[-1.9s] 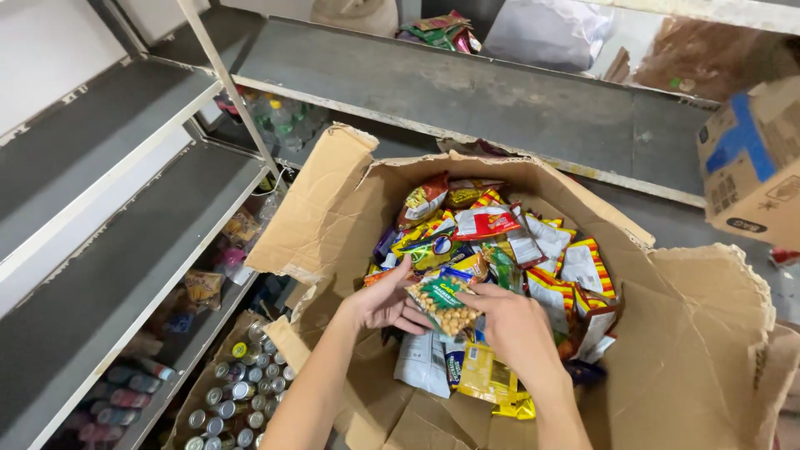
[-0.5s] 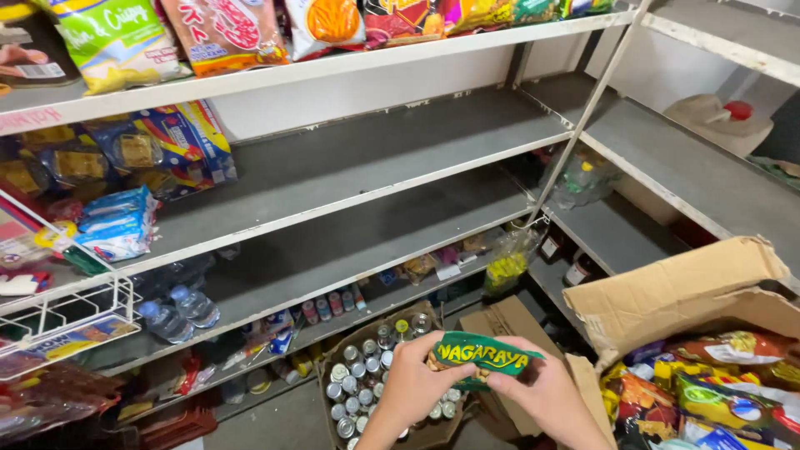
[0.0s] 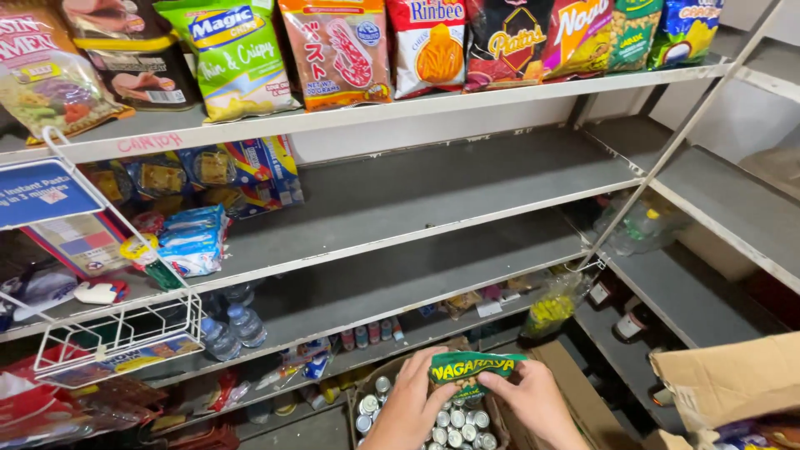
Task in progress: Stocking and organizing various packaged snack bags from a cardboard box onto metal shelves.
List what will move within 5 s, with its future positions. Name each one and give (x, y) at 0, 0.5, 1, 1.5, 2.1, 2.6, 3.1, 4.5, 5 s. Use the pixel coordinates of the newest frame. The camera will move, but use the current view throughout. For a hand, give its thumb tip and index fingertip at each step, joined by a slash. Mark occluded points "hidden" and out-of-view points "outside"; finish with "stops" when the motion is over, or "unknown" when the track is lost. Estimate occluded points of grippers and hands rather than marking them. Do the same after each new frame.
green Nagaraya nut bag: (472, 373) (417, 294) (374, 193) (353, 147) (330, 135) (328, 133) stops
left hand: (454, 388)/(446, 356) (398, 307)/(389, 286) (358, 197)/(353, 199) (339, 150)/(335, 155) (323, 160)/(306, 133) (325, 164)/(314, 140) (324, 167)/(315, 142) (331, 174)/(319, 150) (335, 179)/(322, 157)
right hand: (483, 379)/(480, 372) (437, 295)/(437, 281) (392, 208)/(397, 193) (370, 156)/(371, 151) (347, 139)/(349, 141) (348, 148)/(338, 138) (349, 159)/(334, 143) (355, 165)/(332, 149) (360, 183)/(343, 158)

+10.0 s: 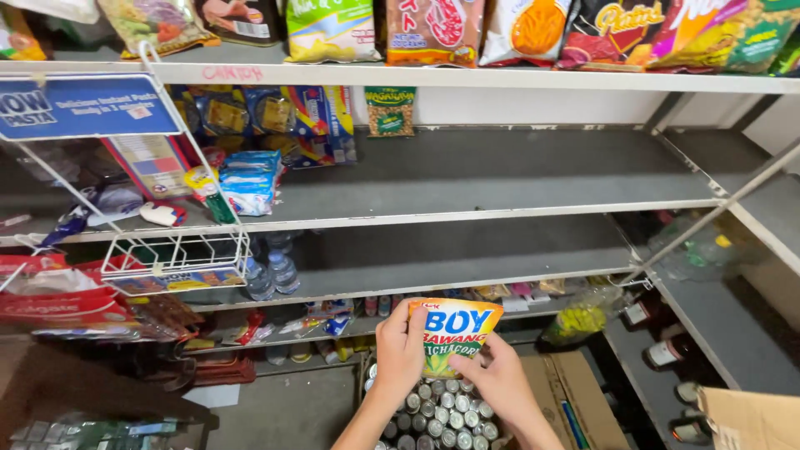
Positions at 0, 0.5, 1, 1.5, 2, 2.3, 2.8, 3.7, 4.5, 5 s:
yellow Boy Bawang Chichacorn bag: (452, 336) (427, 208) (409, 146) (399, 110) (389, 108) (389, 109) (393, 125) stops
left hand: (422, 306)/(431, 308) (403, 243)/(390, 218) (398, 176)/(379, 148) (387, 129)/(377, 102) (381, 135)/(369, 99) (381, 138)/(368, 102) (390, 172)/(382, 154) outside outside outside
right hand: (453, 359)/(457, 337) (438, 229)/(442, 216) (426, 161)/(432, 155) (412, 134)/(416, 119) (408, 140)/(406, 113) (407, 142)/(408, 113) (435, 180)/(431, 159) outside outside outside

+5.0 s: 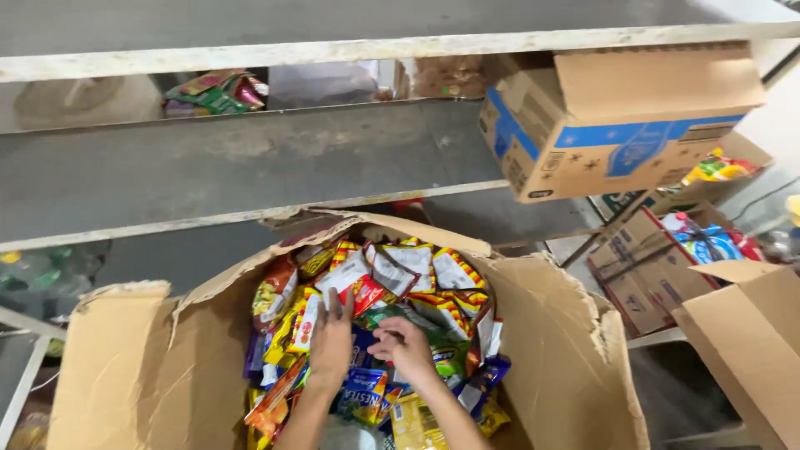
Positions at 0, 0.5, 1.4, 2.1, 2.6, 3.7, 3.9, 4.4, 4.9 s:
red and white Rinbee bag: (354, 285) (324, 360) outside hidden hidden hidden hidden hidden hidden
left hand: (343, 324)/(350, 286) (301, 361)/(303, 339) outside unknown
right hand: (383, 335)/(377, 325) (350, 347)/(355, 323) outside outside unknown

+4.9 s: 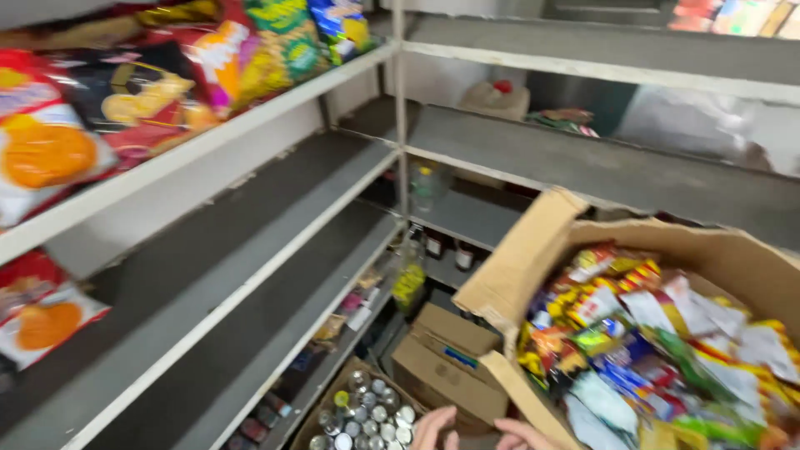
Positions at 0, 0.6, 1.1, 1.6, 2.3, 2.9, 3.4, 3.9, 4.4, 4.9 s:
dark red Nova chips bag: hidden (718, 299) (718, 299) (712, 309) (680, 307) (479, 375) outside (136, 397) (90, 342) (59, 326)
left hand: (453, 427)/(449, 410) (682, 364)/(679, 336) (692, 312)/(687, 292) (710, 291)/(675, 274) (670, 280)/(656, 270) (460, 353)/(444, 334) outside (101, 443)/(52, 449) (72, 374)/(38, 387) (76, 372)/(38, 351)
right hand: (512, 436)/(499, 424) (686, 382)/(680, 366) (736, 326)/(731, 319) (750, 345)/(713, 338) (701, 312)/(703, 328) (503, 361)/(496, 343) (332, 440)/(327, 418) (196, 363)/(195, 359) (130, 330)/(140, 298) (127, 338)/(94, 292)

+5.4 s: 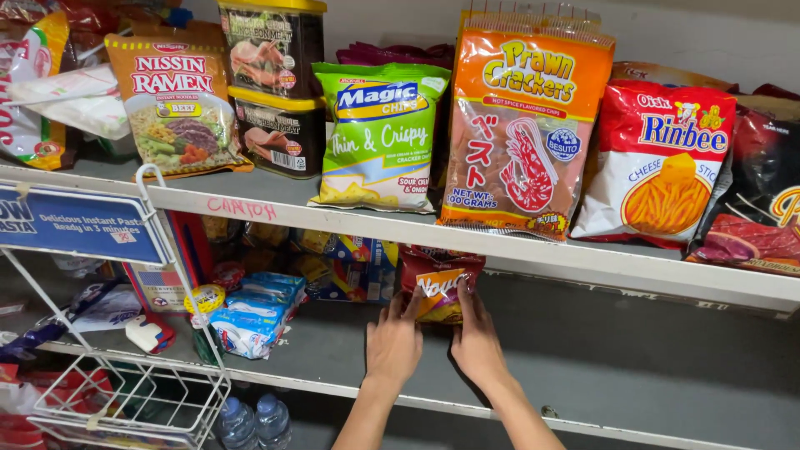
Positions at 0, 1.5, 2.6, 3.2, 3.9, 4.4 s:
dark red Nova chips bag: (439, 286) (474, 358) stops
left hand: (414, 334)/(416, 283) outside unknown
right hand: (461, 329)/(464, 280) outside unknown

